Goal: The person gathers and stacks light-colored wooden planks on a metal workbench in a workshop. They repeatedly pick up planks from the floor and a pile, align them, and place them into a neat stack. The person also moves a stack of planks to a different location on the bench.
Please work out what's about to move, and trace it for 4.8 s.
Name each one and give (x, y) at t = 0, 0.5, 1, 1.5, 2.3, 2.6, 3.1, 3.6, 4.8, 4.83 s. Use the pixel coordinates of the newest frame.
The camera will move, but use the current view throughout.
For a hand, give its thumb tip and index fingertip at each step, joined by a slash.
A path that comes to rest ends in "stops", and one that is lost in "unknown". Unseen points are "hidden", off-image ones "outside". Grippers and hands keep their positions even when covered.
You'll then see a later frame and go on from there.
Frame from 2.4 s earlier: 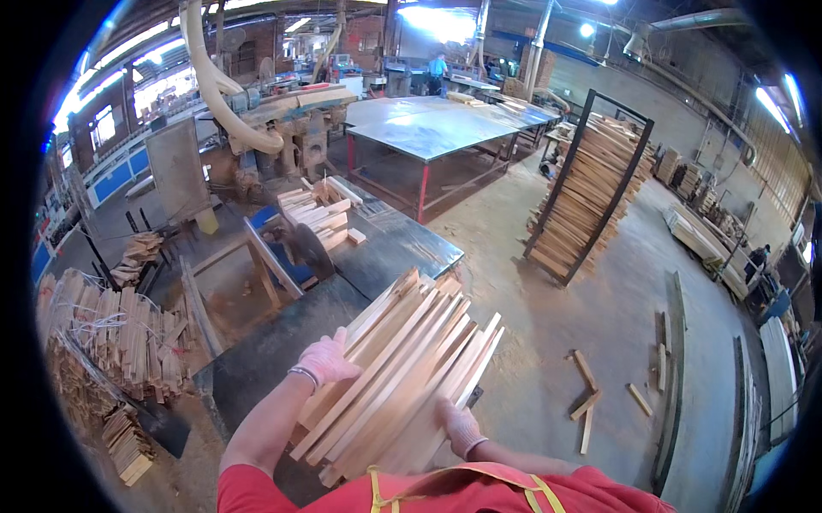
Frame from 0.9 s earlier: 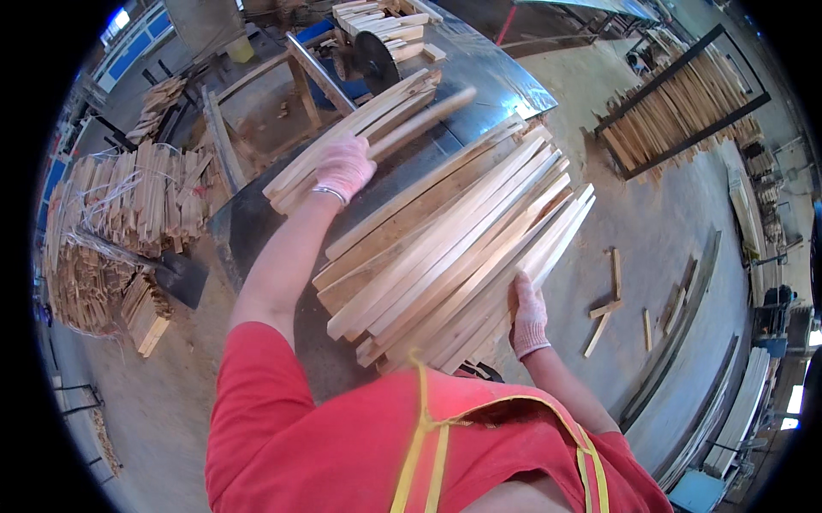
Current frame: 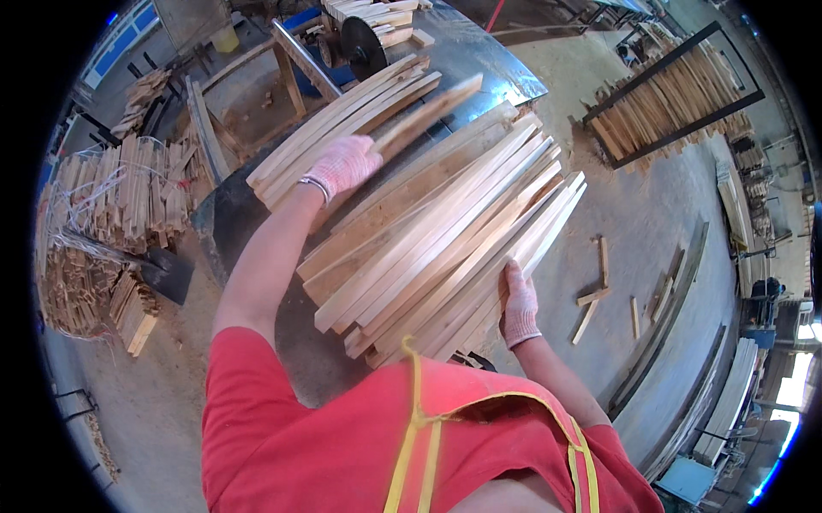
single wooden plank: (392, 139) (371, 129) (371, 129) hidden hidden hidden hidden hidden hidden hidden
single wooden plank: hidden (419, 174) (418, 174) (406, 152) (367, 140) hidden hidden hidden hidden hidden
single wooden plank: hidden hidden hidden hidden (423, 156) (392, 136) (391, 136) hidden hidden hidden
single wooden plank: hidden hidden hidden hidden hidden (428, 168) (416, 162) (397, 146) hidden hidden
left hand: (376, 161)/(365, 155) (391, 167)/(383, 142) (407, 206)/(394, 183) (394, 176)/(383, 156) (396, 175)/(393, 159) (381, 167)/(388, 135) (390, 184)/(387, 171) (418, 211)/(401, 167) (382, 199)/(385, 155) (380, 199)/(382, 155)

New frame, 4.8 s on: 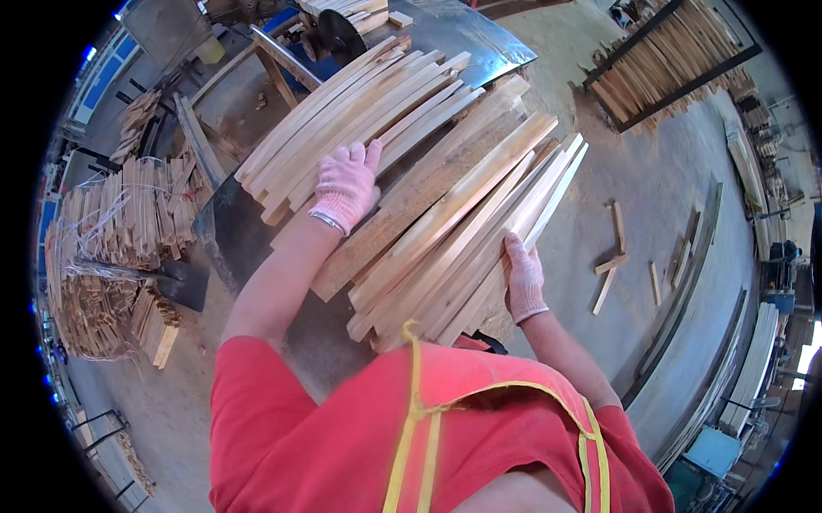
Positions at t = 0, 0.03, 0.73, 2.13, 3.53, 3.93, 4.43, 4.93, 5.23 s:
bundle of wooden planks: (456, 233) (456, 232) (464, 232) (468, 233) (469, 243) (475, 239) stops
left hand: (374, 184)/(371, 139) (372, 184)/(368, 139) (415, 225)/(403, 187) (423, 206)/(402, 163) (398, 237)/(394, 195) (430, 241)/(414, 211) (425, 240)/(428, 208) (440, 266)/(421, 217) (449, 272)/(436, 216)
right hand: (513, 234)/(513, 227) (513, 235)/(513, 228) (511, 235)/(512, 228) (510, 234)/(512, 226) (511, 236)/(513, 229) (509, 232)/(505, 235) (506, 238)/(505, 233) (495, 232)/(496, 228) (499, 238)/(497, 233)

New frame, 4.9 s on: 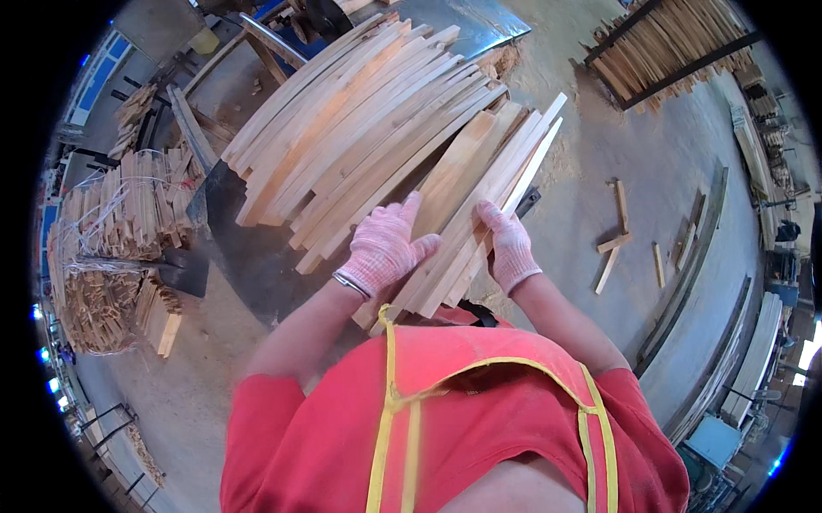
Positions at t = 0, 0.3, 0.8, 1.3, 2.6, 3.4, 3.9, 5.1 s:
bundle of wooden planks: (465, 212) (470, 210) (475, 216) (489, 222) (556, 226) (589, 237) (586, 236) (594, 240)
left hand: (425, 238)/(406, 189) (435, 245)/(421, 188) (403, 203)/(400, 146) (460, 239)/(445, 203) (465, 252)/(442, 200) (418, 229)/(397, 188) (438, 218)/(412, 196) (441, 197)/(418, 163)
right hand: (483, 203)/(486, 200) (487, 208)/(486, 204) (499, 186)/(495, 189) (499, 187)/(497, 184) (601, 208)/(569, 188) (627, 223)/(605, 210) (627, 224)/(606, 212) (633, 228)/(612, 218)

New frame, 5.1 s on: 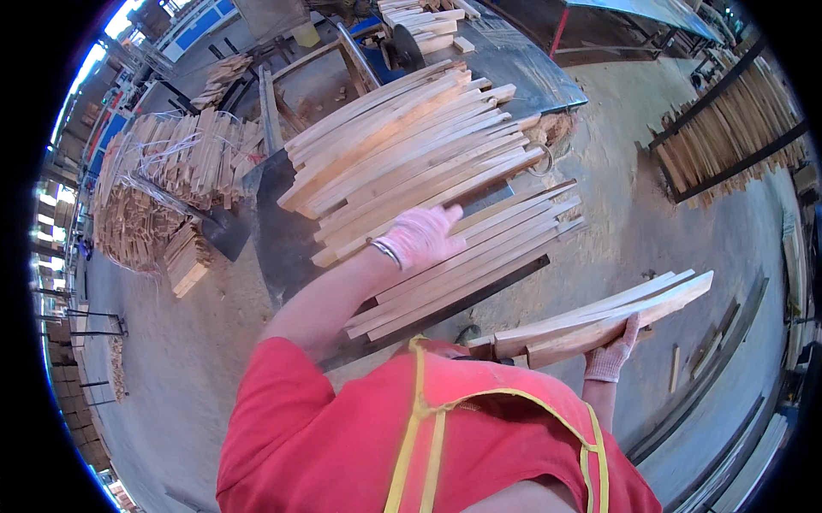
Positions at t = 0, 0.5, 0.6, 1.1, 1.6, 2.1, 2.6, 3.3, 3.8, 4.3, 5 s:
bundle of wooden planks: (597, 321) (594, 334) (591, 335) (594, 326) (607, 323) (601, 258) (560, 213) (447, 180) (358, 164) (276, 252) (270, 244)
row of wooden planks: (411, 186) (411, 186) (411, 186) (411, 186) (411, 186) (421, 182) (430, 192) stops
orange-tinted wooden plank: (370, 135) (392, 137) (421, 150) (450, 216) (443, 229) hidden hidden hidden hidden hidden hidden
left hand: (455, 238)/(445, 203) (370, 167)/(353, 147) (386, 188)/(371, 162) (418, 243)/(413, 211) (365, 114)/(352, 100) (389, 102)/(372, 103) (363, 113)/(348, 116) (422, 213)/(412, 155) (348, 223)/(316, 177) (294, 270)/(258, 255) (393, 261)/(375, 224)
right hand: (638, 315)/(622, 303) (637, 331)/(625, 318) (634, 332)/(624, 319) (634, 324)/(619, 310) (665, 325)/(652, 308) (663, 247)/(643, 234) (596, 189)/(579, 184) (459, 191)/(457, 187) (586, 231)/(575, 214) (608, 272)/(612, 259) (623, 123)/(620, 128)

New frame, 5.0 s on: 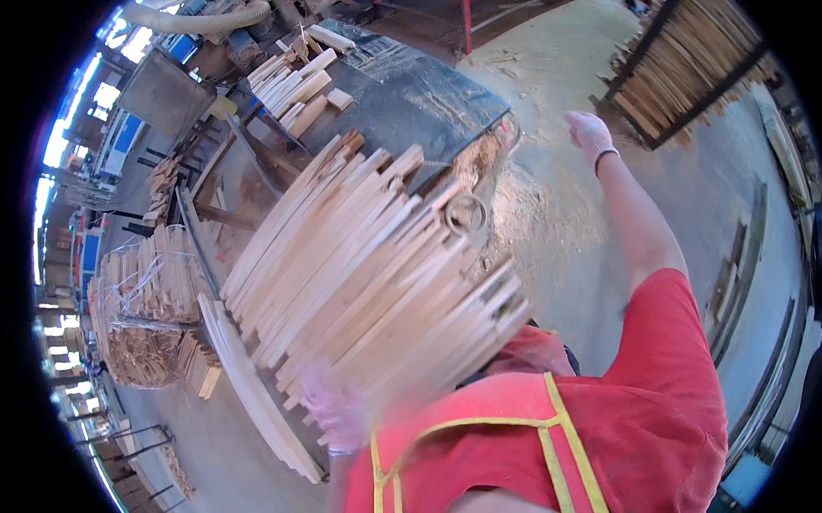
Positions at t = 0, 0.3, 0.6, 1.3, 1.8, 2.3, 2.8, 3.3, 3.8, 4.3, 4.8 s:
left hand: (349, 387)/(319, 365) (375, 394)/(344, 371) (386, 394)/(354, 374) (388, 374)/(353, 355) (238, 287)/(219, 273) (251, 241)/(242, 239) (250, 232)/(244, 230) (249, 229)/(240, 231) (249, 226)/(236, 224) (244, 220)/(232, 219) (238, 217)/(225, 205)
right hand: (565, 116)/(563, 123) (495, 99)/(495, 106) (483, 95)/(477, 102) (512, 61)/(515, 54) (441, 388)/(420, 379) (400, 400)/(381, 392) (397, 398)/(381, 385) (399, 388)/(383, 381) (398, 383)/(386, 378) (392, 381)/(382, 376) (390, 377)/(381, 372)

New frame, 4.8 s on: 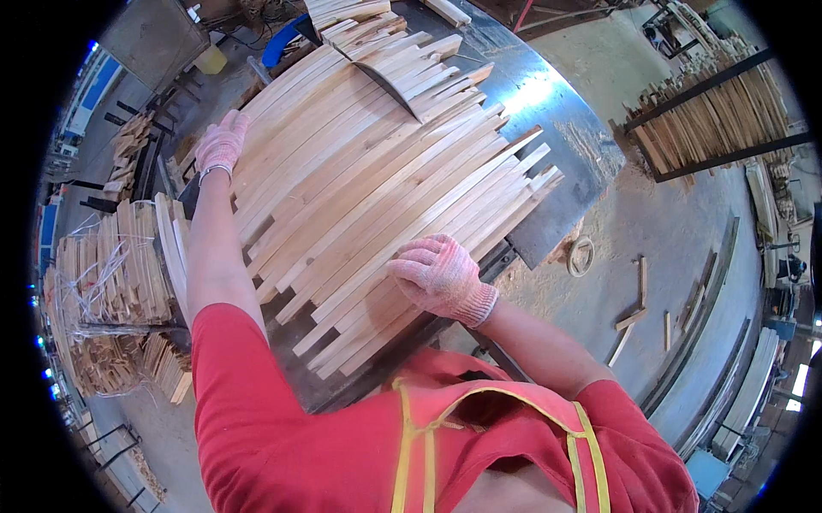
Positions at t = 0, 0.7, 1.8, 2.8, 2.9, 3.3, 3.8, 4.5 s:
row of wooden planks: (372, 205) (377, 188) (365, 202) (350, 214) (350, 217) (350, 217) (356, 210) (364, 223)
left hand: (244, 116)/(229, 111) (236, 108)/(220, 104) (232, 108)/(213, 102) (270, 161)/(243, 140) (266, 174)/(249, 143) (262, 163)/(255, 123) (276, 162)/(273, 117) (316, 271)/(276, 224)
right hand: (401, 280)/(393, 269) (398, 276)/(390, 265) (401, 273)/(386, 264) (421, 294)/(401, 277) (428, 298)/(407, 284) (429, 297)/(411, 283) (432, 290)/(413, 278) (441, 288)/(423, 275)

